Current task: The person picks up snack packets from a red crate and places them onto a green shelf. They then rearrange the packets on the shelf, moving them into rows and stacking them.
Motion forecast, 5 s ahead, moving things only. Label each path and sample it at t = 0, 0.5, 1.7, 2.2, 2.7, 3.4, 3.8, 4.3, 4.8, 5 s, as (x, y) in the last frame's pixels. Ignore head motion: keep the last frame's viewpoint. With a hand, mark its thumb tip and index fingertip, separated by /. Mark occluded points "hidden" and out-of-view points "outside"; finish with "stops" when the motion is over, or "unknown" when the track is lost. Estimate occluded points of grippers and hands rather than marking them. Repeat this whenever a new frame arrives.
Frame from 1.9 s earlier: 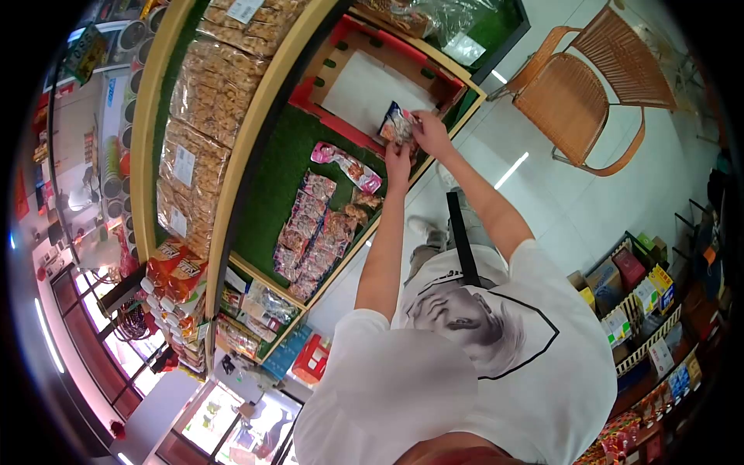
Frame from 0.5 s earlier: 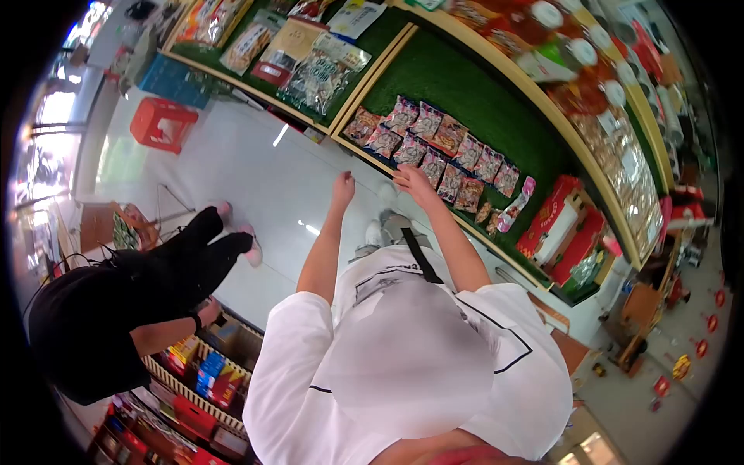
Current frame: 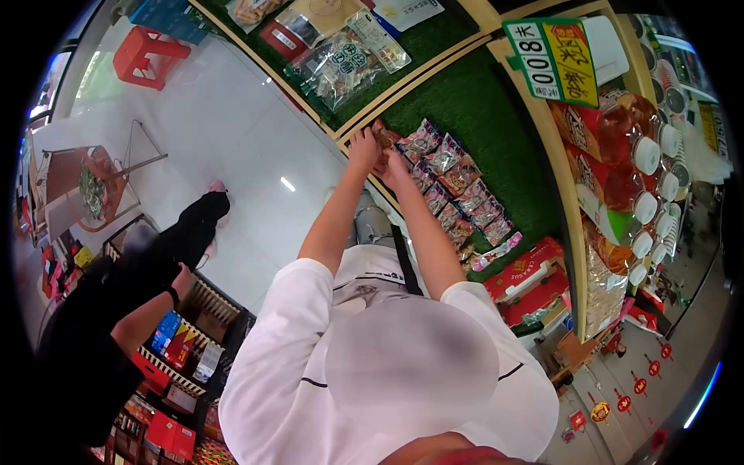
orange snack packet: (381, 137) (382, 174) (453, 324) (504, 316) (507, 281) (509, 290) stops
left hand: (377, 144)/(368, 128) (387, 195)/(384, 182) (458, 338)/(459, 331) (508, 332)/(511, 320) (514, 303)/(516, 295) (510, 312)/(510, 303) (444, 291)/(445, 284) (384, 239)/(381, 228) (389, 172)/(380, 155) (386, 179)/(377, 169)
right hand: (383, 150)/(377, 147) (392, 184)/(386, 183) (457, 347)/(455, 344) (510, 340)/(513, 339) (514, 306)/(514, 302) (520, 318)/(521, 312) (454, 292)/(453, 284) (423, 235)/(414, 228) (396, 186)/(391, 185) (396, 187)/(391, 190)

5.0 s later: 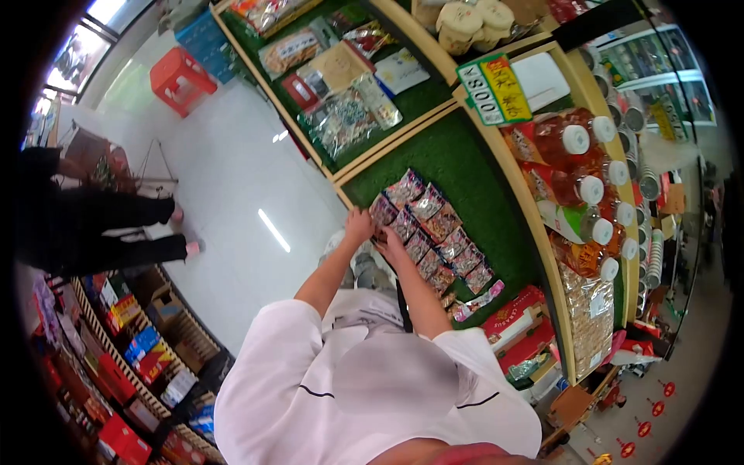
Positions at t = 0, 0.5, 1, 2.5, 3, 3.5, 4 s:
orange snack packet: (488, 342) (488, 342) (488, 342) (488, 342) (492, 337) (505, 346) (502, 355)
pink and blue snack packet: (381, 210) (376, 241) (446, 351) (494, 339) (489, 342) stops
left hand: (373, 219)/(366, 209) (376, 250)/(370, 240) (443, 363)/(450, 353) (497, 359)/(498, 348) (501, 346)/(499, 338) (511, 360)/(514, 351) (502, 360)/(501, 354)
right hand: (382, 227)/(377, 230) (384, 257)/(378, 261) (448, 376)/(443, 370) (501, 357)/(499, 355) (494, 352)/(492, 350) (508, 361)/(505, 360) (503, 368)/(513, 369)

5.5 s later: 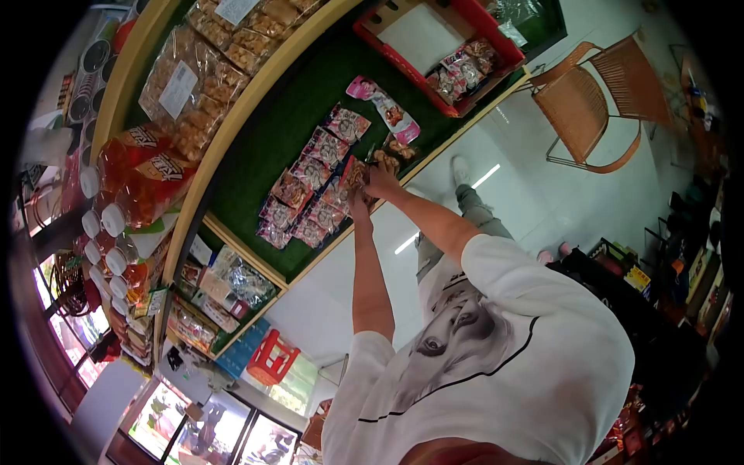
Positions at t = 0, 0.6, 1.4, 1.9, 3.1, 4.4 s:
red-orange snack packet: (353, 177) (422, 120) (421, 58) stops
pink and blue snack packet: (348, 123) (348, 123) (348, 123) (348, 123) (449, 39) hidden
left hand: (358, 189)/(359, 184) (414, 145)/(404, 136) (428, 45)/(426, 54) (381, 144)/(374, 143) (453, 48)/(445, 47) (333, 163)/(326, 160)
right hand: (365, 184)/(372, 171) (445, 134)/(450, 120) (446, 54)/(444, 52) (423, 90)/(421, 84) (473, 46)/(468, 42) (343, 145)/(345, 139)

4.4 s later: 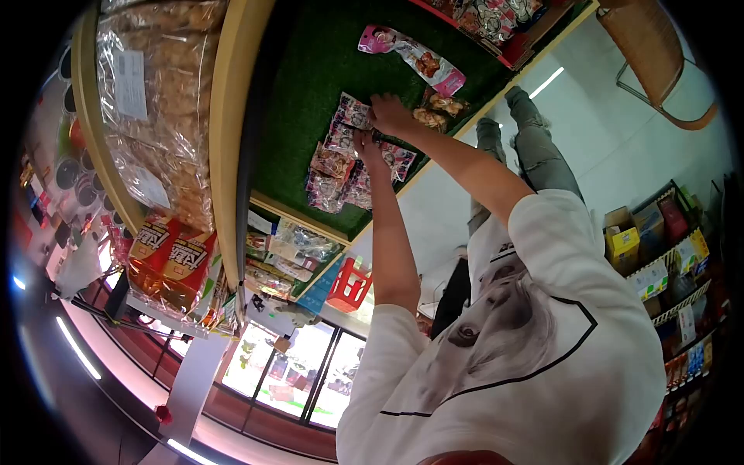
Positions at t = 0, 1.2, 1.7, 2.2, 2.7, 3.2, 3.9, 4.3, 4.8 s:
pink and blue snack packet: (355, 114) outside hidden hidden hidden hidden hidden hidden hidden
pink and blue snack packet: (398, 160) (398, 160) (398, 160) (380, 154) (421, 49) outside hidden hidden hidden
pink and blue snack packet: (371, 180) (371, 180) (371, 180) (371, 180) (371, 180) (371, 180) (371, 180) (366, 180) (383, 170)
left hand: (367, 134)/(359, 128) outside (409, 164)/(403, 159) (391, 174)/(387, 171) (433, 87)/(415, 77) outside (389, 194)/(384, 192) (374, 199)/(369, 194) (410, 185)/(400, 177)
right hand: (372, 114)/(374, 104) outside (416, 127)/(413, 123) (391, 158)/(395, 149) (452, 57)/(446, 43) outside (427, 165)/(423, 159) (378, 182)/(381, 168) (392, 168)/(384, 155)

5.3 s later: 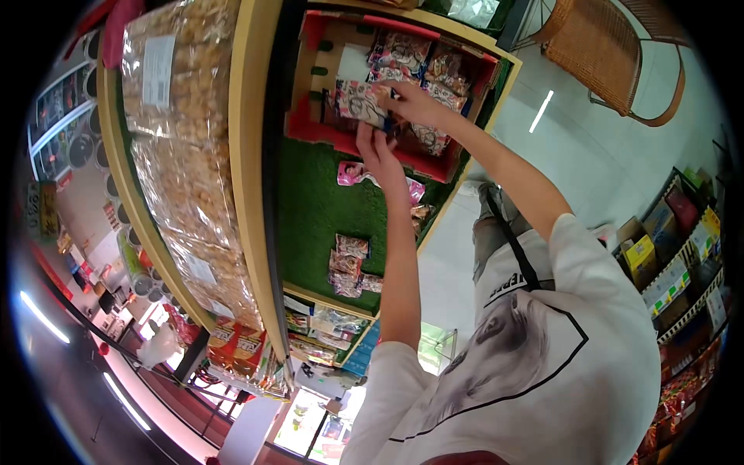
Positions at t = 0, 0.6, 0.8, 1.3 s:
pink and blue snack packet: (363, 103) (335, 119) hidden hidden
left hand: (379, 134)/(364, 123) (362, 191)/(356, 181) (374, 259)/(369, 254) (365, 262)/(360, 256)
right hand: (377, 105)/(373, 91) (383, 121)/(377, 110) (376, 220)/(371, 213) (362, 254)/(359, 245)

